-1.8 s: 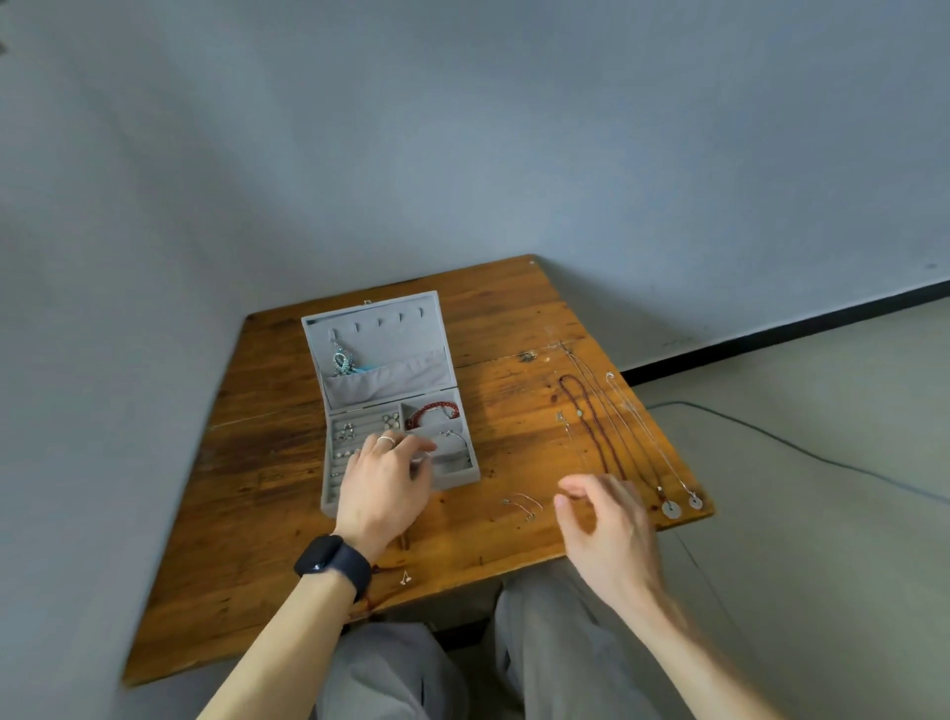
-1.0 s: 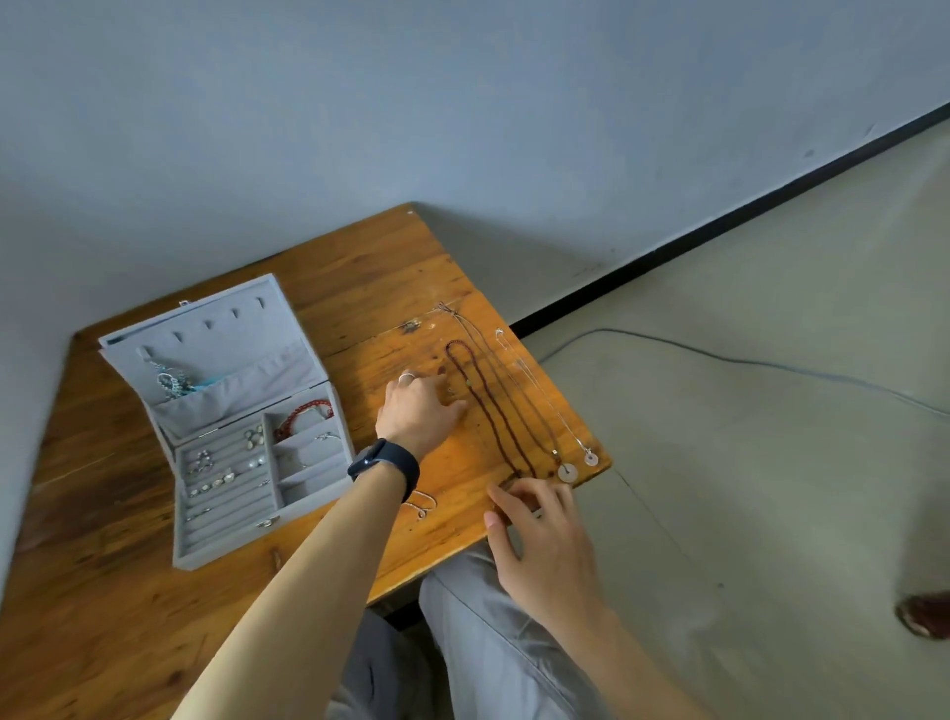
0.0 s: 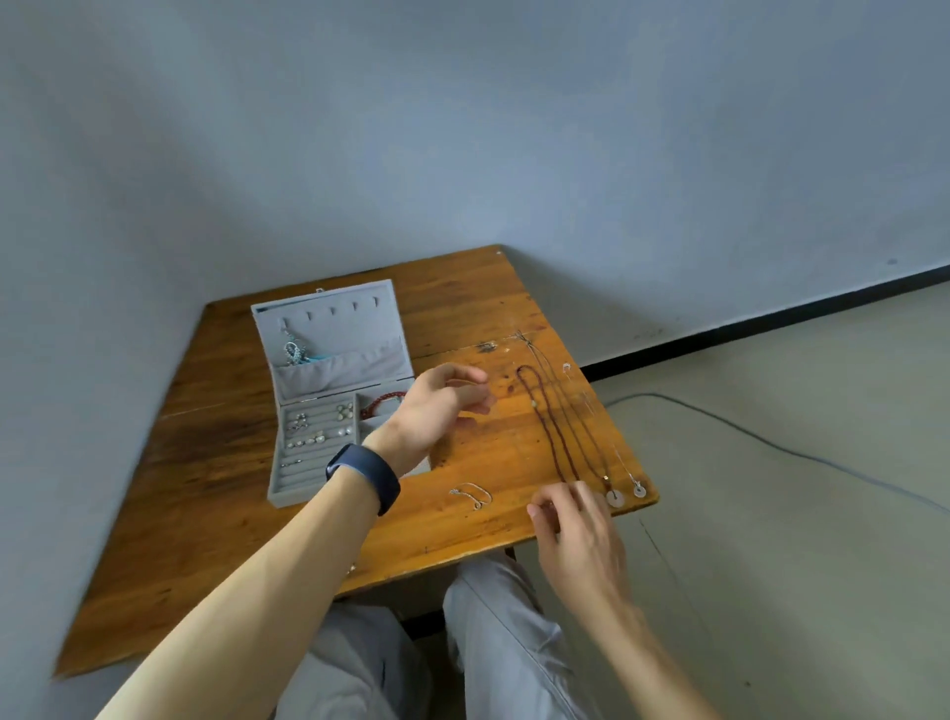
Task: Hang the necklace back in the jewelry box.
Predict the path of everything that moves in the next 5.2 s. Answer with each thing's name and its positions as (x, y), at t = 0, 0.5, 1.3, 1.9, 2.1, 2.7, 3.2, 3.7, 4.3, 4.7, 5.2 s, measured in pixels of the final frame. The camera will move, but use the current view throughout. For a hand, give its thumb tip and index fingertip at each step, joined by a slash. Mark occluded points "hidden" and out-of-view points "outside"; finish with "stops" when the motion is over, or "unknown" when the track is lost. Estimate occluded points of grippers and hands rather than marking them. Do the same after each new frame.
thin silver chain necklace: (502, 408) (416, 415) (359, 414) (358, 346) (355, 327) (304, 326) (316, 332) (311, 330) (306, 330) stops
left hand: (484, 387)/(484, 380) (371, 361)/(377, 347) (297, 378)/(295, 362) (275, 304)/(290, 297) (290, 278)/(293, 278) (252, 269)/(258, 268) (301, 298)/(310, 296) (292, 306)/(297, 306) (287, 312)/(284, 315) (287, 307)/(286, 308) (290, 312)/(285, 300)
right hand: (536, 506)/(540, 506) (445, 476)/(450, 459) (426, 458)/(413, 435) (406, 388)/(403, 381) (404, 361)/(401, 355) (344, 335)/(342, 336) (310, 317)/(309, 312) (312, 311)/(315, 314) (313, 313)/(315, 311) (309, 307)/(314, 309) (315, 320)/(321, 319)

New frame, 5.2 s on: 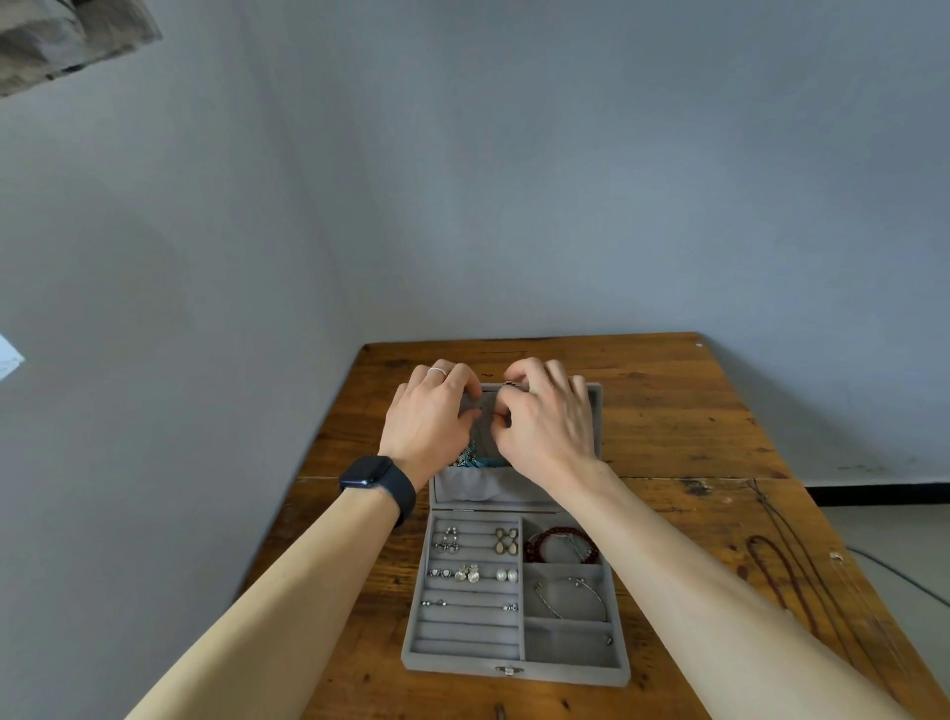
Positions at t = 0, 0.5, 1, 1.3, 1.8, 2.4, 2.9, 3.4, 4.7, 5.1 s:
dark red cord necklace: (779, 583) (779, 583) (779, 583) (779, 583) (779, 583) (764, 601) outside outside (496, 413) (488, 435)
left hand: (475, 404)/(472, 389) (473, 421)/(472, 398) (467, 462)/(477, 418) (556, 622)/(556, 541) outside outside outside outside (452, 345)/(438, 366) (490, 348)/(490, 347)
right hand: (501, 419)/(508, 420) (508, 431)/(513, 432) (559, 499)/(549, 477) (640, 692)/(627, 640) outside outside outside outside (582, 469)/(576, 465) (535, 443)/(528, 440)

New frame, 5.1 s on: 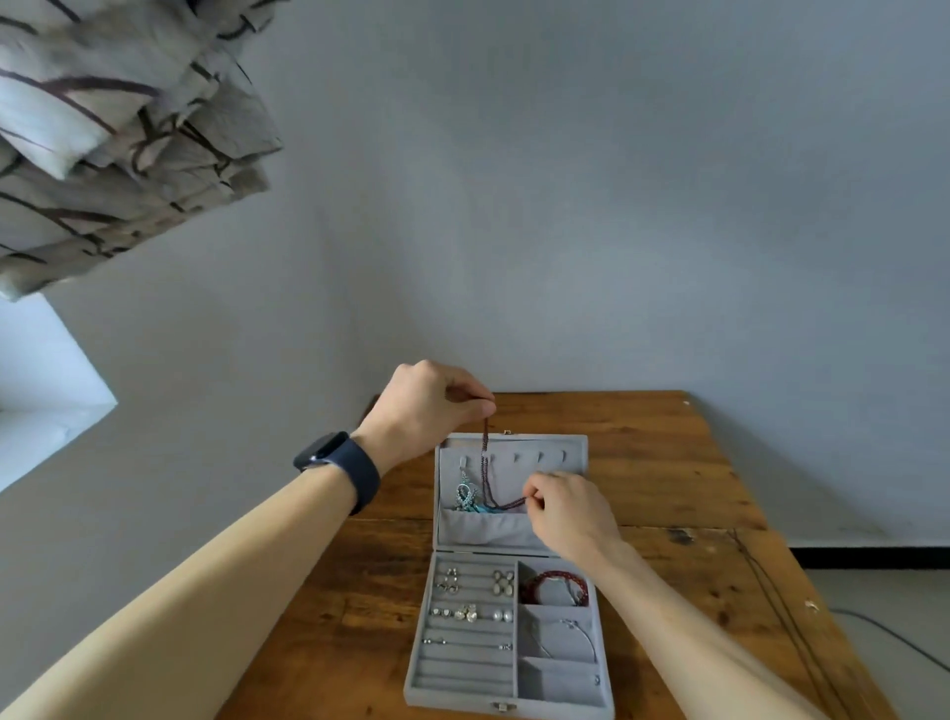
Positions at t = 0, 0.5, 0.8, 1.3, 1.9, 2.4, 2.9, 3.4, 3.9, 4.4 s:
dark red cord necklace: (488, 482) (518, 481) stops
dark chain necklace with large round pendant: (784, 616) (784, 616) (784, 616) (784, 616) (784, 616) (784, 616) (784, 616) (784, 616) (784, 616) (778, 676)
left hand: (490, 402)/(490, 402) (524, 443)/(522, 443) (526, 455)/(524, 455) (515, 443)/(512, 439) (508, 452)/(504, 432) (502, 450)/(510, 420) (572, 611)/(574, 540) outside outside outside
right hand: (530, 489)/(524, 486) (550, 474)/(541, 463) (521, 461)/(514, 456) (541, 457)/(544, 456) (532, 470)/(537, 464) (551, 495)/(540, 478) (656, 662)/(640, 621) outside outside outside

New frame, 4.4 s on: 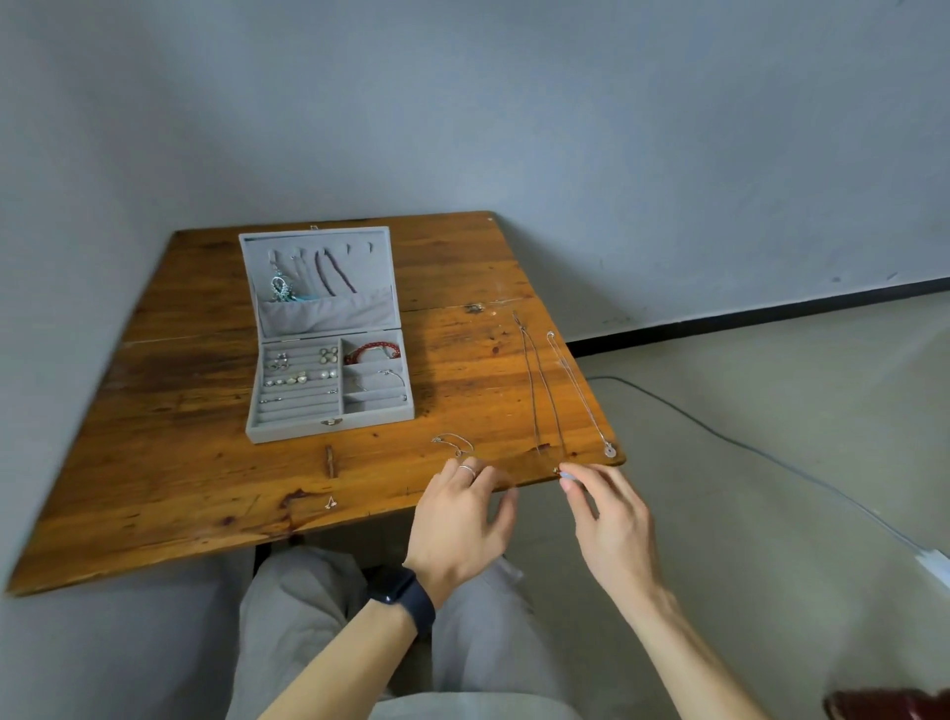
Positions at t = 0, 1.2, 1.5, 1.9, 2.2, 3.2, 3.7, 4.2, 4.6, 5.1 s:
dark chain necklace with large round pendant: (542, 398) (409, 357) (341, 274) (326, 256) (352, 242) (365, 228) (353, 248) (359, 274) (355, 271) (352, 269)
left hand: (514, 488)/(508, 479) (334, 232)/(337, 252) (213, 133)/(207, 141) (238, 121)/(239, 132) (273, 85)/(275, 99) (322, 118)/(325, 125) (311, 147)/(310, 153) (341, 219)/(346, 222) (350, 230)/(343, 225) (331, 234)/(328, 237)
right hand: (574, 483)/(569, 469) (500, 447)/(498, 435) (425, 322)/(422, 322) (360, 263)/(359, 264) (360, 285)/(364, 289) (364, 225)/(366, 239) (371, 273)/(376, 284) (354, 294)/(364, 299) (340, 245)/(339, 243) (353, 244)/(356, 245)

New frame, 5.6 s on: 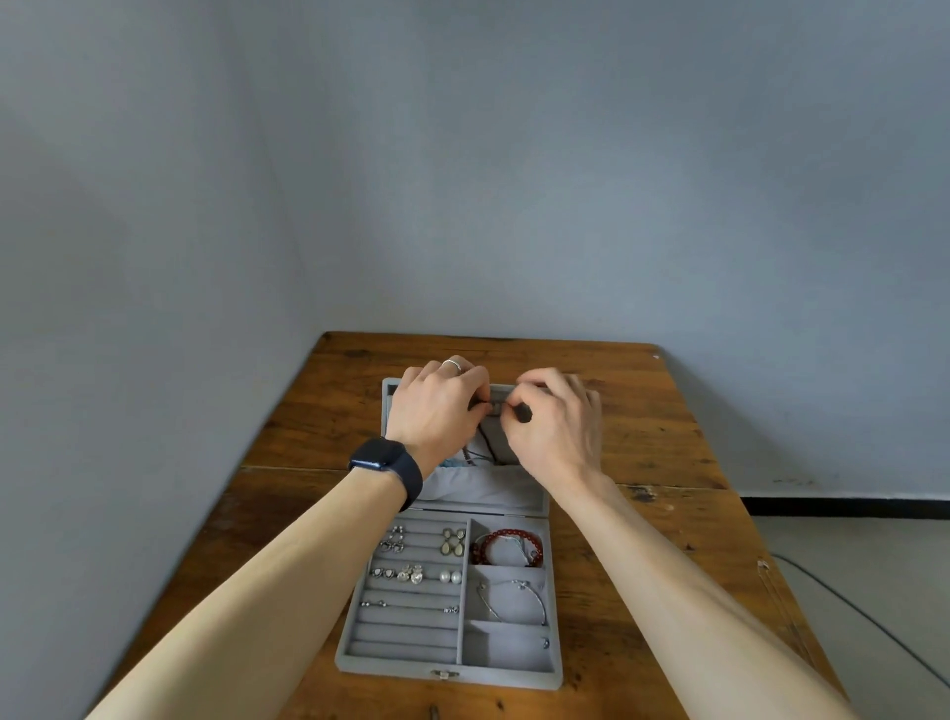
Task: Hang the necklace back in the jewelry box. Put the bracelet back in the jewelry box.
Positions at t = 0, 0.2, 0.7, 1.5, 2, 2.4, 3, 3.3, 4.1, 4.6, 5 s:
silver chain necklace with small round pendant: (794, 626) (794, 626) (794, 626) (794, 626) (794, 626) (794, 626) (794, 626) outside outside outside outside
left hand: (486, 395)/(481, 392) (491, 421)/(482, 414) (442, 443)/(445, 428) (472, 463)/(461, 471) (435, 469)/(431, 470) (451, 522)/(455, 498) outside outside outside outside outside
right hand: (512, 411)/(515, 410) (518, 428)/(519, 428) (531, 456)/(565, 410) (543, 490)/(559, 449) (534, 502)/(546, 455) (577, 551)/(579, 508) outside outside outside outside outside

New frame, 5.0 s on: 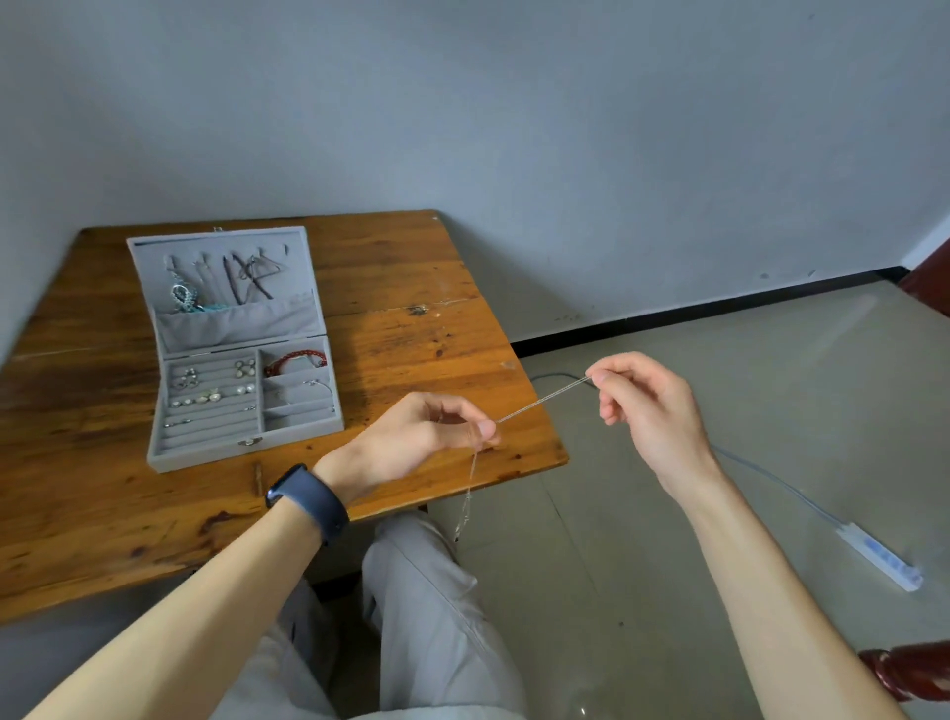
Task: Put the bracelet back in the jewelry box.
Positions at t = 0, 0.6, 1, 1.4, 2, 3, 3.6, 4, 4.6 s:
silver chain necklace with small round pendant: (508, 419) (444, 332) (426, 286) (411, 281) stops
thin silver bracelet: (393, 452) (393, 452) (393, 452) (393, 452) (393, 452) (393, 452) (402, 491) (428, 477) (448, 398)
left hand: (492, 425)/(495, 436) (383, 315)/(379, 323) (356, 276)/(361, 280) (341, 278)/(351, 278) (397, 308)/(394, 288) (359, 509)/(345, 470) (399, 511)/(387, 460) (410, 479)/(414, 487) (420, 384)/(423, 393)
right hand: (598, 377)/(590, 380) (520, 331)/(520, 328) (483, 281)/(479, 281) (466, 270)/(465, 270) (479, 296)/(474, 284) (394, 501)/(407, 476) (402, 497)/(401, 501) (434, 458)/(432, 462) (474, 381)/(472, 385)

